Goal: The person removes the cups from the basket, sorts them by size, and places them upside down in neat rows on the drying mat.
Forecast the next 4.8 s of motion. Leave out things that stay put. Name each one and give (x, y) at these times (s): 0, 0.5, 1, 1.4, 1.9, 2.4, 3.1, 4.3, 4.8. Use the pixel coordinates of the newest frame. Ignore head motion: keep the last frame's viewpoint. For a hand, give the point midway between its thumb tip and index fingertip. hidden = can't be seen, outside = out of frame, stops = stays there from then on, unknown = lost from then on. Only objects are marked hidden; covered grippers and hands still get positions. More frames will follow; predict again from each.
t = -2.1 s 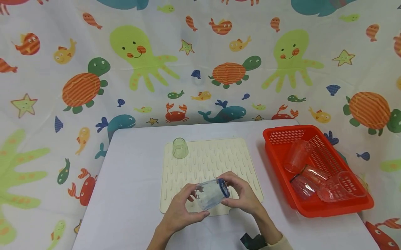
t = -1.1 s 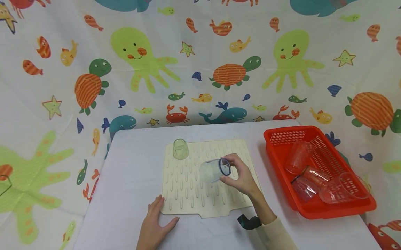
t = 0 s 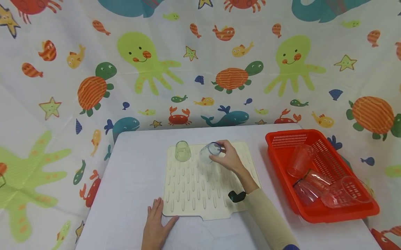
right hand: (210, 150) (205, 147) (201, 147) (201, 147) (200, 148) (202, 146) (212, 140) (247, 154) (267, 156)

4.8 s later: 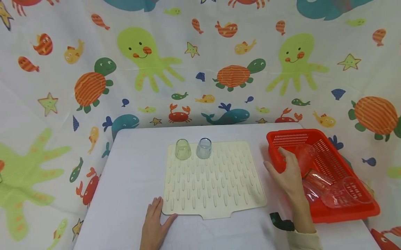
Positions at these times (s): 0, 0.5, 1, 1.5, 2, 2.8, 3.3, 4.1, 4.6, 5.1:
right hand: (269, 156) (291, 165) (302, 174) (301, 180) (304, 190) (307, 201) (305, 205) (307, 197) (305, 192) (305, 189)

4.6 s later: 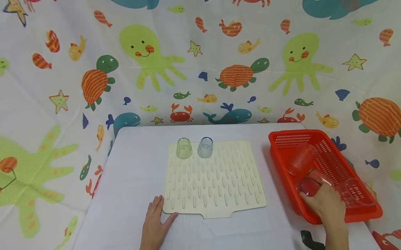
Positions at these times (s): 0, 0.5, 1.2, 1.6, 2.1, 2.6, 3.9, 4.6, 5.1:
blue glass tumbler: (308, 187) (309, 186) (312, 179) (312, 176) (300, 172) (280, 172) (244, 180) (230, 186) (219, 193)
left hand: (165, 207) (165, 207) (165, 207) (165, 207) (165, 207) (166, 207) (165, 206) (175, 205) (194, 207)
right hand: (307, 193) (307, 190) (312, 181) (312, 176) (299, 172) (281, 174) (242, 183) (227, 189) (217, 195)

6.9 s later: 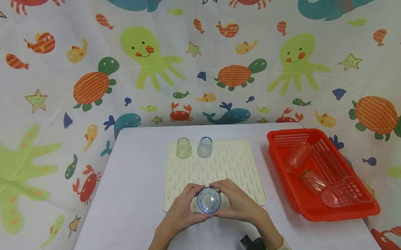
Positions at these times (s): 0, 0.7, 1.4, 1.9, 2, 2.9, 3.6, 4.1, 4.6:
blue glass tumbler: (209, 200) (206, 198) (208, 196) (210, 196) (211, 196) (209, 194) (207, 187) (204, 177) (198, 168)
left hand: (206, 202) (202, 201) (200, 199) (200, 199) (200, 200) (200, 200) (193, 202) (174, 204) (167, 206)
right hand: (206, 202) (210, 200) (210, 197) (213, 196) (213, 196) (211, 193) (209, 184) (204, 175) (198, 166)

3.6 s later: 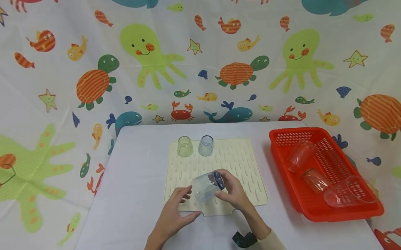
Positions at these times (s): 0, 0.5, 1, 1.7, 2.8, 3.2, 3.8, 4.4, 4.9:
blue glass tumbler: (207, 186) (204, 176) (199, 167) (191, 162) (185, 161) stops
left hand: (193, 201) (174, 203) (167, 205) stops
right hand: (210, 183) (205, 174) (199, 165) (189, 160) (181, 160) (181, 160) (182, 160) (190, 154) (202, 153)

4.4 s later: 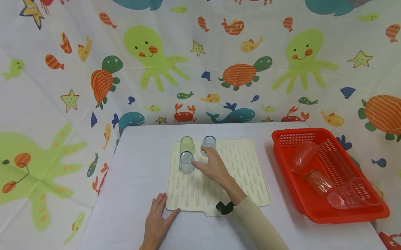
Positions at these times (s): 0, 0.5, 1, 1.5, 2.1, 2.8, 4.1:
right hand: (193, 155) (205, 154) (215, 157) (231, 156) (254, 156) (282, 158) (314, 167)

